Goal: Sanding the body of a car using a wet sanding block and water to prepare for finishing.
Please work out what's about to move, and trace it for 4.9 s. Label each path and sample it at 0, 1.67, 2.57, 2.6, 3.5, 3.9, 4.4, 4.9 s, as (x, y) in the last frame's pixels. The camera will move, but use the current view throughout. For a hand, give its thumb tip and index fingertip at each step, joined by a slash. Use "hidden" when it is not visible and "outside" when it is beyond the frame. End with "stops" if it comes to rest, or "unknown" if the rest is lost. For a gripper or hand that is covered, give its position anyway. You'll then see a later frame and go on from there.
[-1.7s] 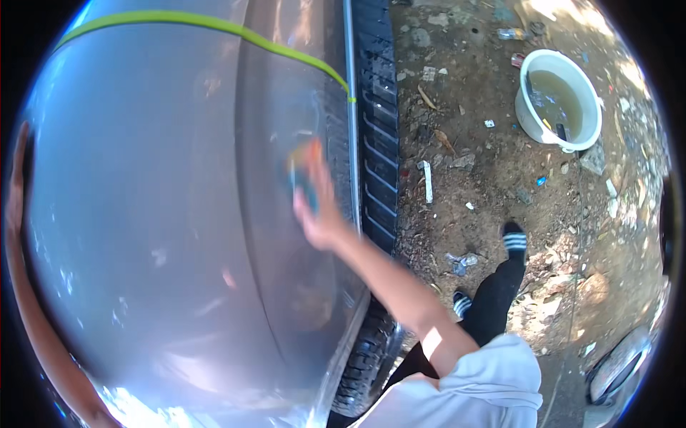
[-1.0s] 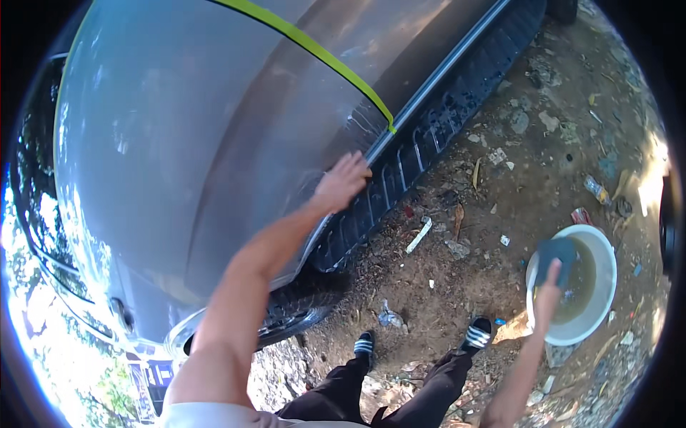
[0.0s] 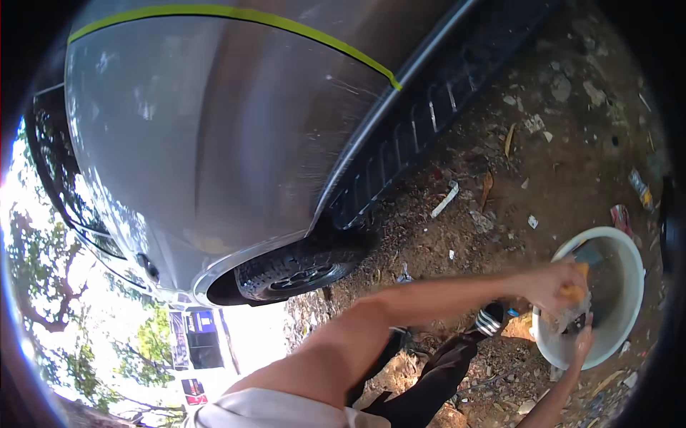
sanding block wrapped in dark teal sandpaper: (577, 324) (557, 311) (586, 313) (563, 291) (587, 296) (587, 297) (584, 314) (380, 118)
orange cloth: (573, 287) (221, 193) (576, 302) (553, 291) (562, 311) (562, 311) (564, 314) (229, 69)
left hand: (562, 303)/(577, 295) (226, 198)/(238, 188) (557, 269)/(574, 278) (561, 282)/(576, 291) (591, 297)/(584, 297) (585, 281)/(572, 293) (579, 313)/(579, 303) (254, 99)/(258, 78)
right hand: (587, 319)/(587, 316) (557, 317)/(566, 314) (557, 296)/(566, 291) (554, 287)/(558, 285) (590, 306)/(592, 304) (592, 306)/(590, 303) (583, 316)/(583, 316) (389, 113)/(395, 101)

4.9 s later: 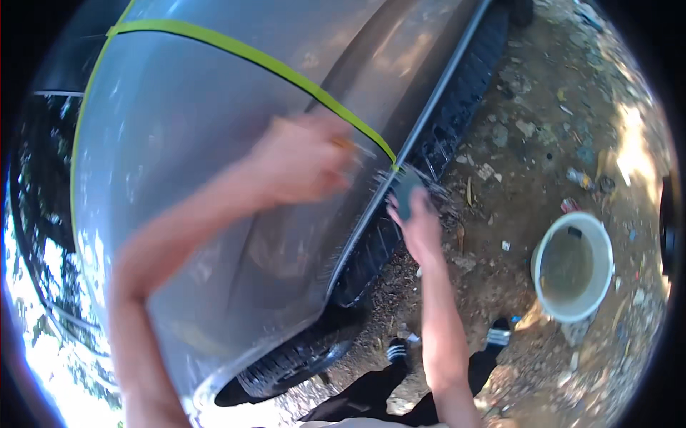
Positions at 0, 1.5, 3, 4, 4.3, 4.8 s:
sanding block wrapped in dark teal sandpaper: (406, 193) (272, 136) (312, 108) (313, 129) (322, 126) (329, 149)
orange cloth: (337, 144) (198, 71) (210, 44) (205, 41) (205, 42) (215, 45)
left hand: (334, 176)/(343, 157) (219, 82)/(226, 51) (201, 64)/(213, 38) (195, 57)/(205, 30) (196, 60)/(207, 33) (204, 61)/(218, 37)
right hand: (420, 187)/(411, 178) (263, 153)/(283, 117) (310, 126)/(318, 98) (305, 146)/(321, 115) (316, 142)/(329, 113) (321, 162)/(337, 138)

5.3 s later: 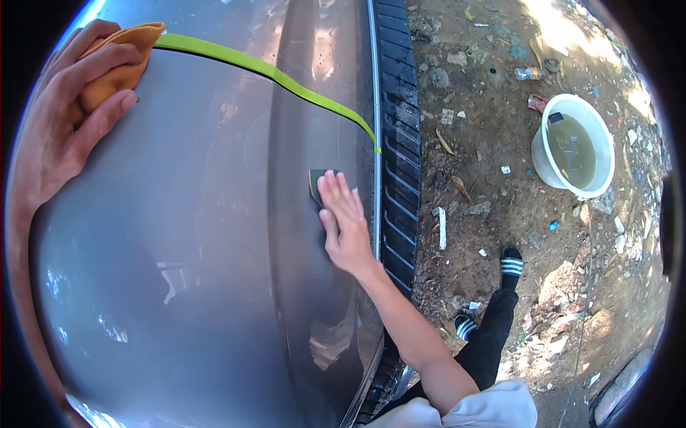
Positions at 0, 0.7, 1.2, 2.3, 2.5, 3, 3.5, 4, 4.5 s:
sanding block wrapped in dark teal sandpaper: (320, 187) (368, 152) (332, 182) (280, 184) (264, 155) (285, 136) (302, 110) (307, 128) (315, 176)
orange cloth: (116, 66) (186, 60) hidden (115, 70) (111, 73) (115, 69) (118, 66) stops
left hand: (109, 94)/(118, 55) (262, 65)/(302, 16) unknown
right hand: (318, 211)/(317, 178) (367, 178)/(367, 150) (336, 197)/(332, 169) (289, 211)/(280, 164) (284, 184)/(270, 139) (291, 160)/(287, 117) (310, 133)/(302, 104) (316, 152)/(311, 118) (322, 195)/(319, 160)

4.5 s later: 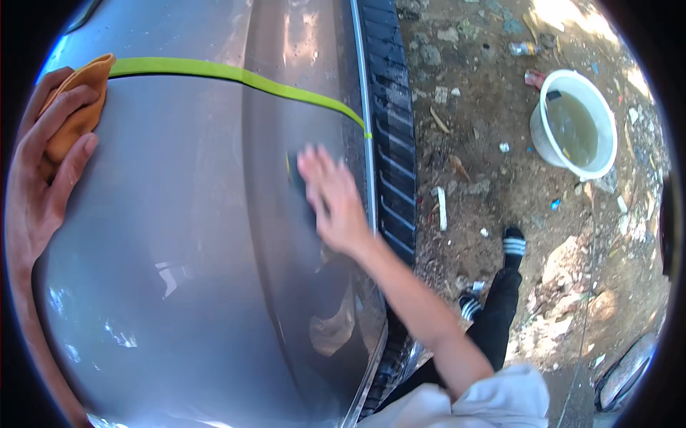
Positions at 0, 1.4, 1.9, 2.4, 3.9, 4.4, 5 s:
sanding block wrapped in dark teal sandpaper: (299, 174) (317, 189) (326, 187) (314, 180) (240, 166) (274, 203) (292, 204)
orange cloth: (76, 108) (58, 115) (71, 113) hidden (69, 113) (70, 114) (77, 113)
left hand: (97, 175)/(104, 142) (98, 136)/(87, 92) (82, 146)/(70, 99) unknown
right hand: (309, 193)/(301, 158) (336, 199)/(333, 169) (338, 187)/(329, 164) (329, 181)/(321, 156) (260, 185)/(244, 150) (286, 199)/(272, 168) (301, 206)/(289, 179)

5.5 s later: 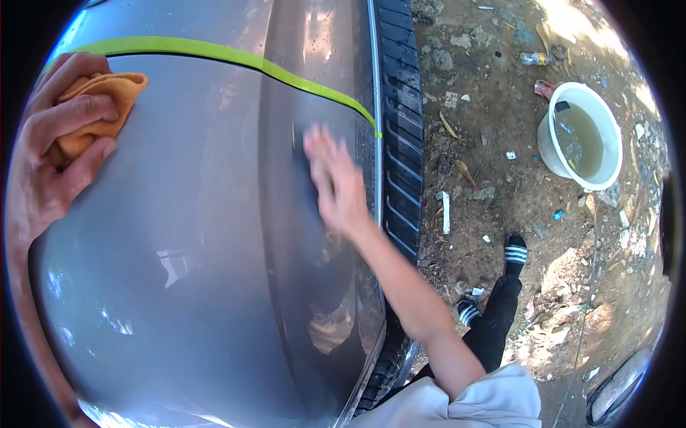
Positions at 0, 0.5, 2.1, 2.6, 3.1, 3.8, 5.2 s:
sanding block wrapped in dark teal sandpaper: (305, 148) (320, 114) (339, 196) (332, 187) (319, 111) (262, 197) (292, 128)
orange cloth: (96, 112) (104, 112) (91, 114) (92, 116) (103, 108) (94, 118) (91, 133)
left hand: (97, 137)/(106, 98) (101, 143)/(109, 104) (134, 138)/(146, 99) (122, 138)/(131, 97) (117, 143)/(122, 100) (100, 138)/(104, 106) (102, 157)/(106, 119)
right hand: (318, 163)/(307, 135) (324, 150)/(316, 124) (350, 200)/(341, 175) (345, 188)/(337, 162) (328, 160)/(319, 127) (284, 209)/(272, 169) (307, 160)/(297, 129)

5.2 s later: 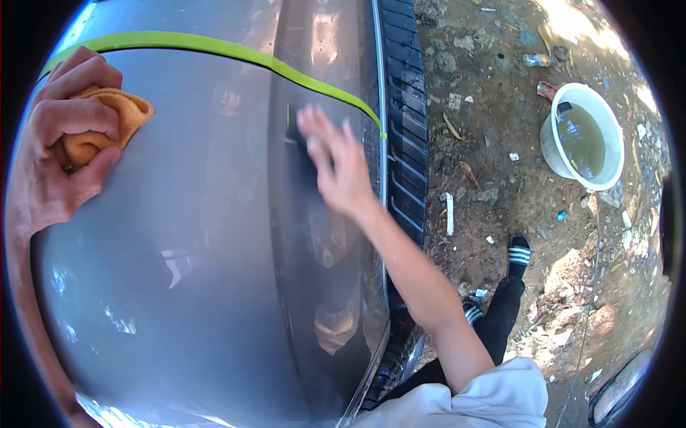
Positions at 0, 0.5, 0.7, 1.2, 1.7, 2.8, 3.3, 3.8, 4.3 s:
sanding block wrapped in dark teal sandpaper: (299, 128) (304, 213) (299, 118) (322, 163) (327, 191) (347, 133) (277, 247) (281, 108) (292, 114)
orange cloth: (105, 126) (109, 132) (81, 127) (97, 127) (99, 133) (108, 122) (105, 128) (97, 129) (108, 127)
left hand: (115, 151)/(121, 112) (111, 161)/(116, 124) (41, 191)/(38, 179) (82, 168)/(81, 141) (110, 160)/(106, 130) (132, 155)/(130, 133) (98, 156)/(107, 122) (103, 159)/(116, 126) (108, 152)/(117, 118)
right hand: (314, 160)/(304, 129) (319, 208)/(304, 176) (322, 161)/(314, 126) (335, 168)/(324, 143) (343, 191)/(334, 164) (351, 173)/(345, 144) (295, 228)/(277, 198) (303, 127)/(292, 102) (312, 125)/(307, 108)

